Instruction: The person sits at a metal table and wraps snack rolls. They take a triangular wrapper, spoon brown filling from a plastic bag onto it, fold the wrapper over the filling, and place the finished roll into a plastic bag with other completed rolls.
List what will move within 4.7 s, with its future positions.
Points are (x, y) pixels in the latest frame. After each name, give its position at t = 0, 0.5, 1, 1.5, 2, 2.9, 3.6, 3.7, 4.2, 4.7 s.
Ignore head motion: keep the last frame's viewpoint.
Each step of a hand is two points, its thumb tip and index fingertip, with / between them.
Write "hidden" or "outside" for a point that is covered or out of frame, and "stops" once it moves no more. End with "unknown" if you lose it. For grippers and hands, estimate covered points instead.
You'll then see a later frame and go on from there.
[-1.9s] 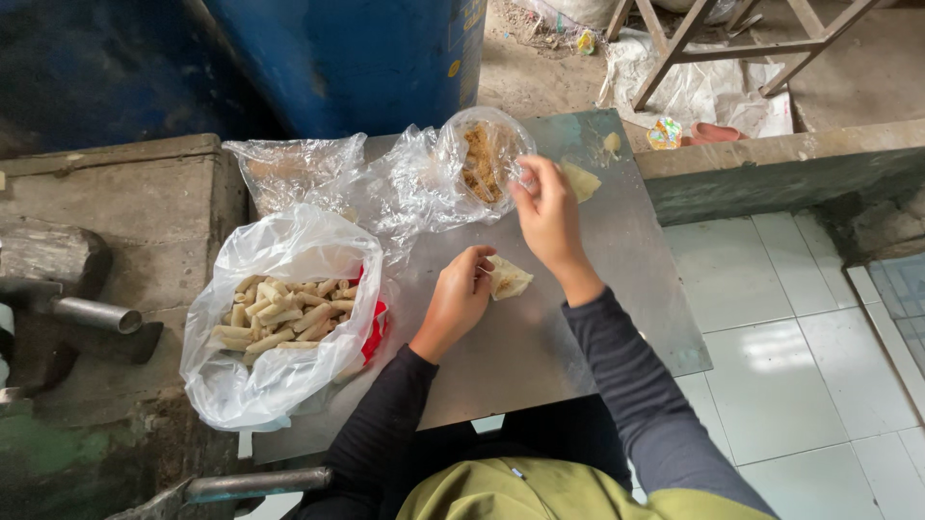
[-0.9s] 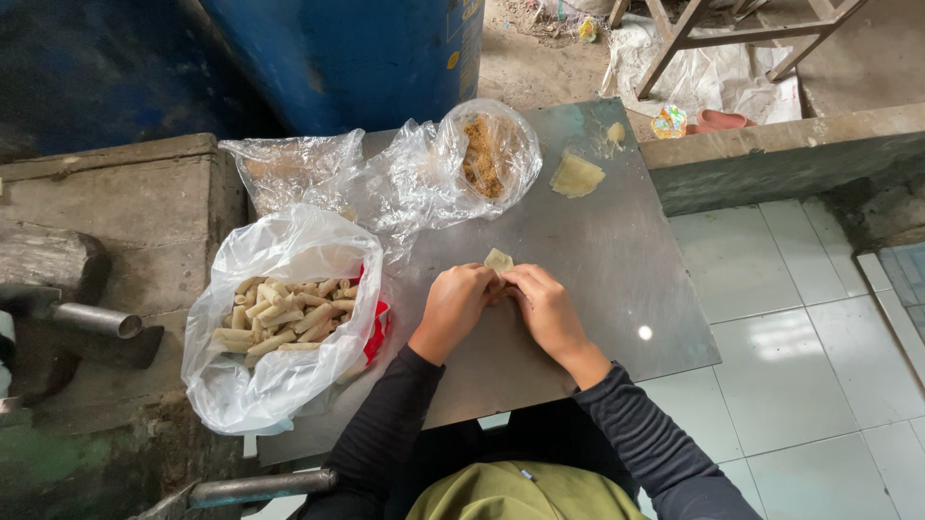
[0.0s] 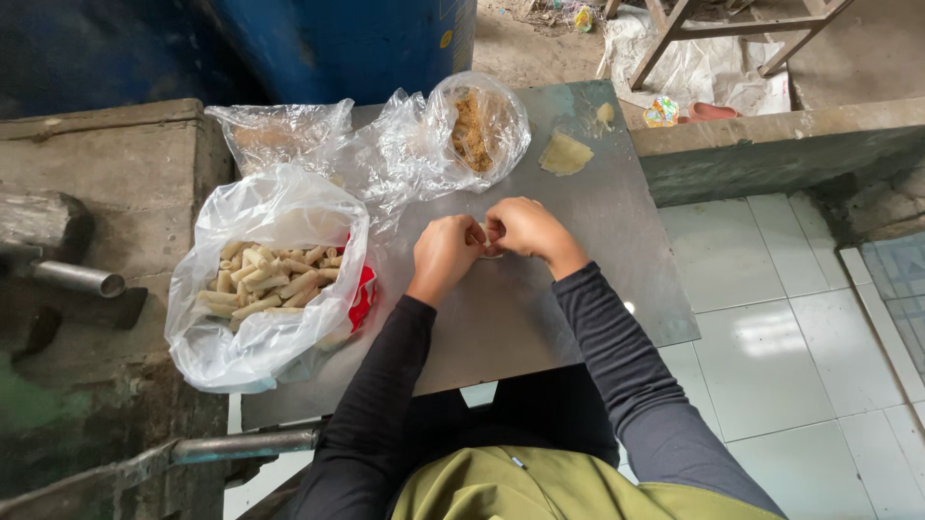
triangular pastry wrapper: (487, 247) (482, 232) (479, 229) (478, 211) (438, 242) hidden hidden hidden hidden hidden
triangular pastry wrapper: hidden hidden hidden hidden hidden (559, 152) (594, 120) (584, 156) (476, 268) (475, 269)
triangular pastry wrapper: (565, 155) (565, 155) (565, 155) (565, 155) (551, 153) (661, 210) (667, 224) (664, 223) (531, 256) (539, 255)
left hand: (479, 246)/(476, 241) (479, 242)/(469, 239) (474, 229)/(467, 229) (458, 175)/(456, 179) (429, 259)/(422, 260) (534, 133)/(526, 132) (586, 110)/(586, 100) (566, 153)/(565, 140) (458, 274)/(454, 268) (454, 282)/(448, 270)
right hand: (495, 249)/(500, 236) (488, 239)/(494, 235) (483, 227)/(490, 224) (484, 164)/(503, 153) (547, 167)/(547, 159) (661, 203)/(661, 198) (665, 219)/(662, 215) (659, 217)/(656, 213) (522, 242)/(523, 236) (460, 158)/(457, 148)

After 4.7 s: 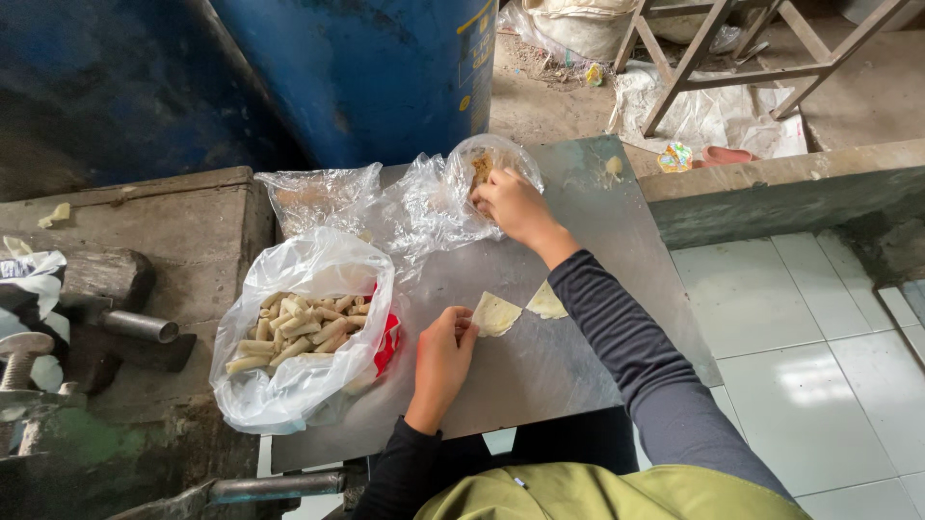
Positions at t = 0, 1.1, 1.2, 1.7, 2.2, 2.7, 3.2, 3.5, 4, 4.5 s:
small clear plastic spoon: hidden (519, 293) (513, 301) (510, 313) (536, 228) hidden hidden hidden hidden hidden
left hand: (474, 326)/(468, 314) (474, 327)/(468, 313) (474, 326)/(468, 312) (472, 319)/(463, 305) (474, 317)/(474, 307) (486, 317)/(479, 305) (489, 319)/(484, 317) (491, 331)/(489, 323) (489, 333)/(491, 321) (484, 312)/(482, 310)
right hand: (479, 208)/(476, 200) (560, 269)/(549, 276) (555, 282)/(542, 290) (545, 309)/(535, 307) (588, 229)/(571, 228) (519, 301)/(523, 290) (513, 309)/(517, 305) (515, 310)/(518, 305) (503, 320)/(499, 310) (503, 303)/(499, 301)

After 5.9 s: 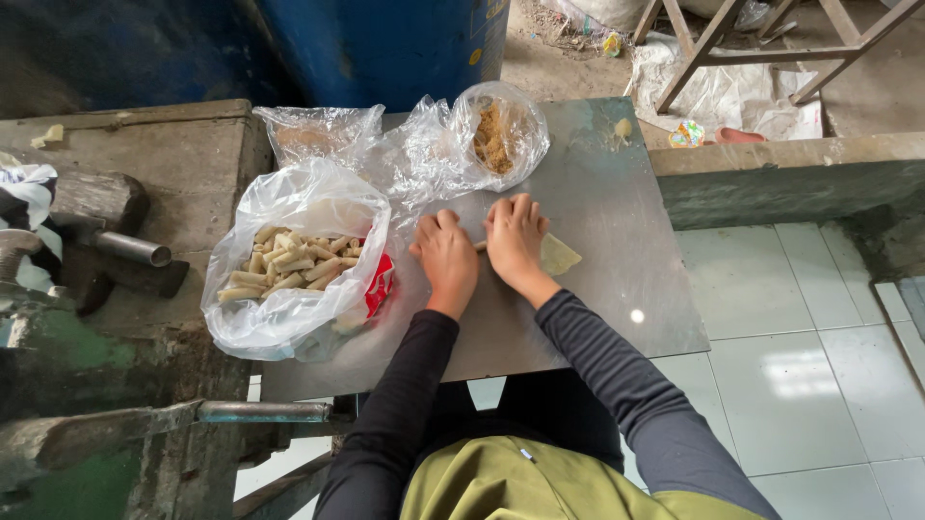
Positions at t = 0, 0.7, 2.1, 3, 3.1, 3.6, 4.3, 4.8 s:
triangular pastry wrapper: (480, 246) (389, 216) hidden hidden hidden hidden hidden hidden
triangular pastry wrapper: (558, 256) (513, 253) (502, 264) (497, 268) (497, 267) (499, 268) (499, 267) (492, 261)
small clear plastic spoon: hidden hidden (517, 134) (504, 277) (505, 281) (541, 214) hidden hidden
left hand: (466, 224)/(456, 212) (389, 227)/(374, 229) (484, 271)/(476, 262) (475, 273)/(465, 261) (474, 273)/(464, 260) (473, 265)/(473, 262) (491, 283)/(487, 282) (491, 293)/(493, 284)
right hand: (484, 222)/(493, 217) (519, 251)/(519, 248) (551, 114)/(539, 116) (538, 289)/(520, 282) (536, 301)/(515, 293) (583, 220)/(569, 214) (520, 273)/(528, 263) (504, 283)/(498, 270)

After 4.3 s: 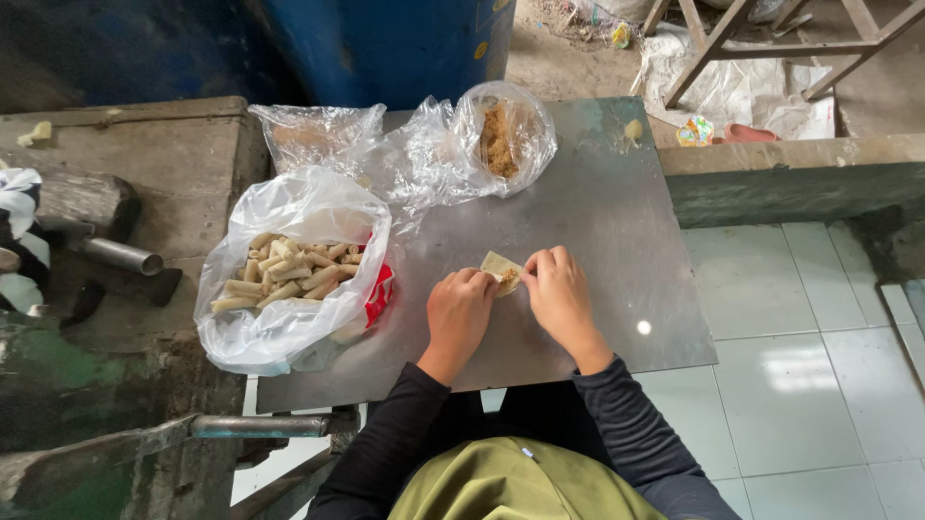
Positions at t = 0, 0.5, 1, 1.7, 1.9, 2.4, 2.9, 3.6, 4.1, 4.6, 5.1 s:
triangular pastry wrapper: (502, 273) (495, 268) (491, 260) (492, 259) (491, 255) (493, 254) (489, 241) (325, 242) hidden hidden hidden
clear plastic bag of wrappers: (418, 165) (418, 165) (418, 165) (418, 165) (418, 165) (418, 165) (418, 165) (418, 165) (448, 200) (564, 238) (598, 264)
left hand: (494, 286)/(489, 285) (493, 297)/(495, 288) (495, 276)/(486, 276) (491, 266)/(479, 265) (489, 265)/(483, 260) (485, 252)/(481, 250) (478, 220)/(467, 212) (334, 258)/(312, 255) (384, 294)/(357, 264) (474, 273)/(468, 247) (587, 282)/(564, 234)
right hand: (523, 276)/(532, 266) (506, 287)/(501, 273) (502, 271)/(499, 267) (500, 260)/(507, 259) (499, 260)/(503, 255) (499, 250)/(502, 246) (492, 223)/(499, 223) (437, 215)/(431, 188) (429, 208)/(422, 200) (535, 285)/(517, 262) (661, 285)/(675, 272)

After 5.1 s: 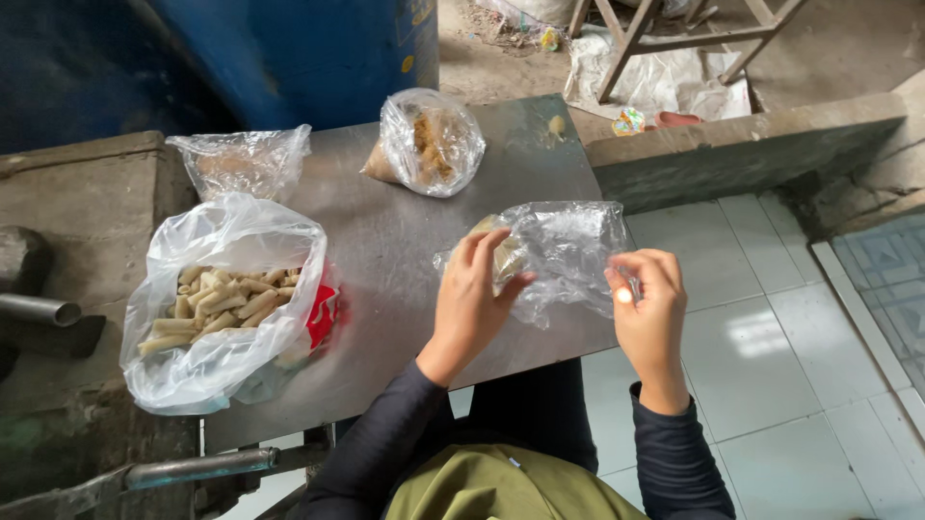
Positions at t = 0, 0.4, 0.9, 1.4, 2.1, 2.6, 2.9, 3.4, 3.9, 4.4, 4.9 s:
clear plastic bag of wrappers: (538, 257) (520, 266) (518, 291) (530, 295) (548, 295) (463, 271) (434, 257) (301, 71) (330, 174) (342, 198) (342, 198)
stack of triangular wrappers: hidden hidden hidden hidden (502, 263) (510, 268) (505, 264) (573, 251) (552, 256) (511, 244) (475, 234)
left hand: (532, 276)/(503, 232) (586, 310)/(594, 284) (608, 367)/(632, 333) (438, 287)/(442, 262) (482, 261)/(491, 263) (378, 244)/(361, 234) (444, 275)/(449, 245) (271, 84)/(282, 80) (342, 222)/(328, 198) (512, 200)/(523, 197) (437, 198)/(495, 218)
right hand: (603, 270)/(613, 255) (628, 338)/(599, 312) (576, 339)/(556, 293) (545, 302)/(522, 285) (494, 290)/(509, 265) (531, 257)/(513, 248) (523, 250)/(512, 229) (599, 238)/(591, 216) (570, 242)/(559, 223) (518, 203)/(526, 191) (491, 253)/(487, 238)

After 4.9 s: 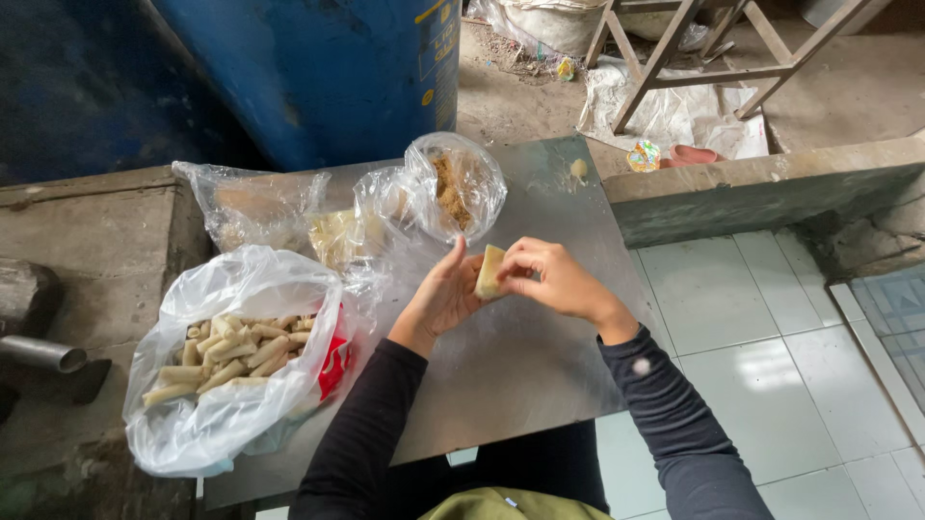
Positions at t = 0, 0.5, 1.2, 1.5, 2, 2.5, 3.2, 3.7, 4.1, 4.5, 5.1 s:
stack of triangular wrappers: (490, 273) (494, 288) (501, 295) (498, 290) (496, 288) (498, 289) (487, 290) (486, 291) (488, 290) (490, 291) (495, 293)
triangular pastry wrapper: hidden hidden (519, 250) (541, 202) stops
left hand: (452, 235)/(510, 256) (488, 307)/(508, 282) (490, 293)/(504, 282) (485, 286)/(500, 276) (481, 281)/(499, 275) (495, 301)/(505, 277) (480, 280)/(495, 276) (482, 280)/(495, 274) (483, 283)/(487, 268) (485, 283)/(488, 269) (483, 286)/(494, 277)
right hand: (506, 294)/(503, 279) (508, 310)/(504, 296) (535, 245)/(531, 243) (554, 213)/(544, 204) (539, 230)/(531, 219) (506, 281)/(498, 275) (493, 284)/(485, 273) (486, 292)/(490, 281) (498, 284)/(497, 281) (494, 286)/(494, 276) (533, 237)/(528, 233)

